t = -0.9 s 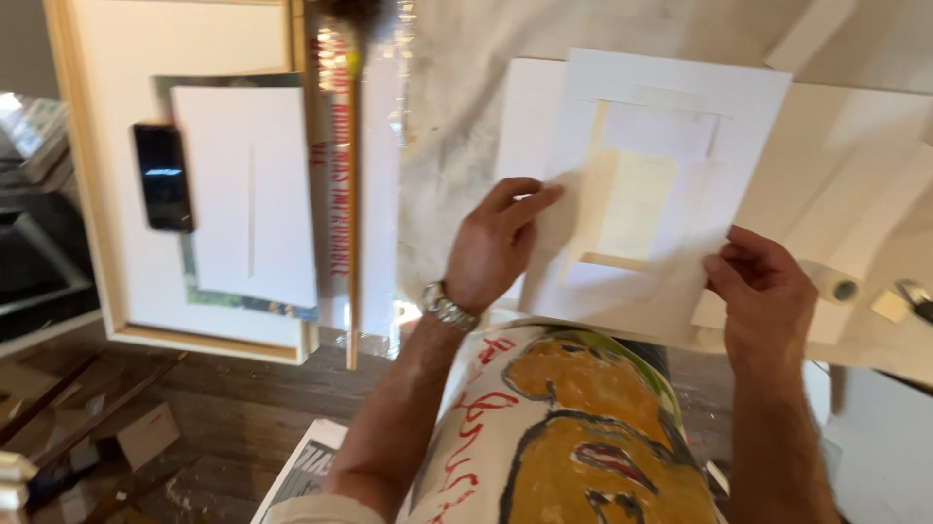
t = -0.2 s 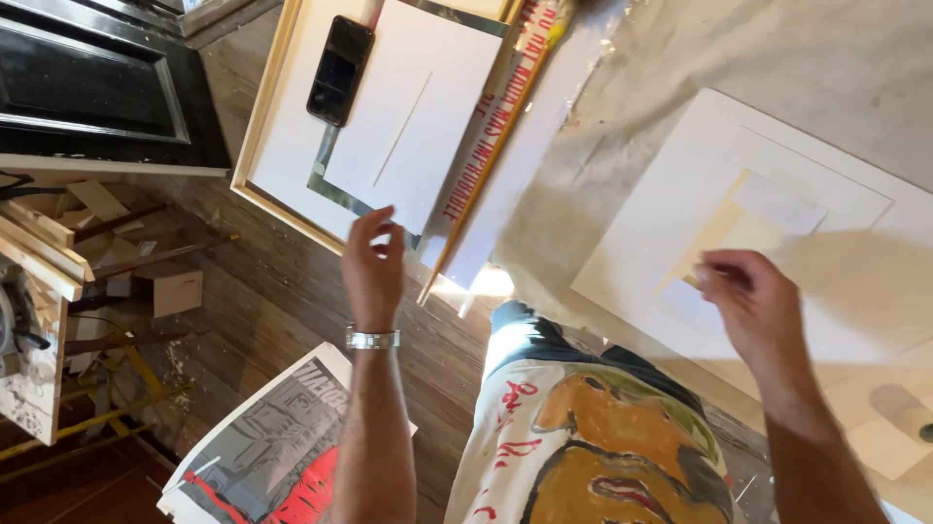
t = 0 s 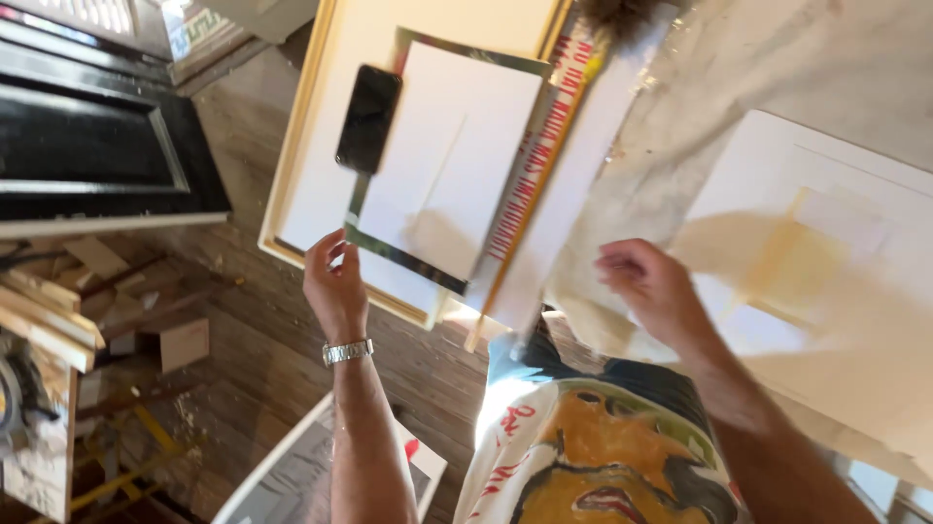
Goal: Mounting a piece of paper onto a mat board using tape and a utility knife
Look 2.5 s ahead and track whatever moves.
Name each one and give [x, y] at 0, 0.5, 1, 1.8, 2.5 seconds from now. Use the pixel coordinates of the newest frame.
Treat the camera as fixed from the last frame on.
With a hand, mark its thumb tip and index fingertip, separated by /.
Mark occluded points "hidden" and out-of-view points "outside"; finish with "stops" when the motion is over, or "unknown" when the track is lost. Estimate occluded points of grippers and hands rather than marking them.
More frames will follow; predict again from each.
wooden picture frame with papers and phone: [423, 146] [404, 126] [393, 133] [397, 121] [397, 121]
left hand: [349, 249]/[343, 232] [339, 162]/[319, 137] [298, 137]/[298, 147] unknown
right hand: [604, 275]/[604, 249] [464, 225]/[485, 214] [458, 227]/[484, 231] [594, 302]/[611, 321] outside

